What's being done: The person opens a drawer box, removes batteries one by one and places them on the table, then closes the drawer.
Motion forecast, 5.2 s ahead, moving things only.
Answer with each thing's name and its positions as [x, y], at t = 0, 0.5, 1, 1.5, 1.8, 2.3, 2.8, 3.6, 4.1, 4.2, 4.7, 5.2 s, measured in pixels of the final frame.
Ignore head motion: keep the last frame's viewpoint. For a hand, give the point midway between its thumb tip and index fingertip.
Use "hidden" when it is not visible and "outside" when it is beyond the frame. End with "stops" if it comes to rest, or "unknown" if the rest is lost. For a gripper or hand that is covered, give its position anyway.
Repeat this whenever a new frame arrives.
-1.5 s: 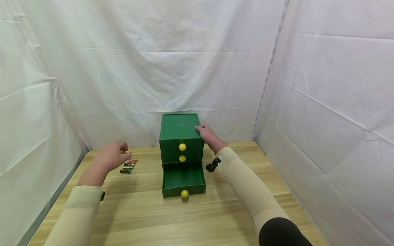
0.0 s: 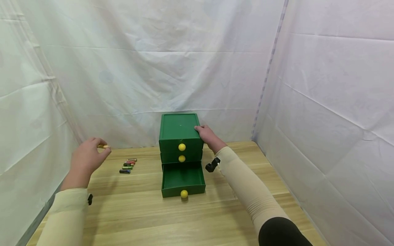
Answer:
yellow battery: [103, 146] [107, 152] [112, 158] [120, 168] hidden hidden hidden hidden [127, 172] stops
left hand: [106, 149] [109, 154] [115, 159] [121, 171] [122, 175] [123, 176] [123, 175] [124, 173] [122, 172] [121, 172] [118, 173] [127, 168]

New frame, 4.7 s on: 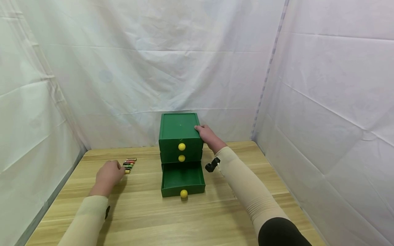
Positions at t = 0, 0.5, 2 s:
left hand: [118, 172] [126, 168] [174, 191]

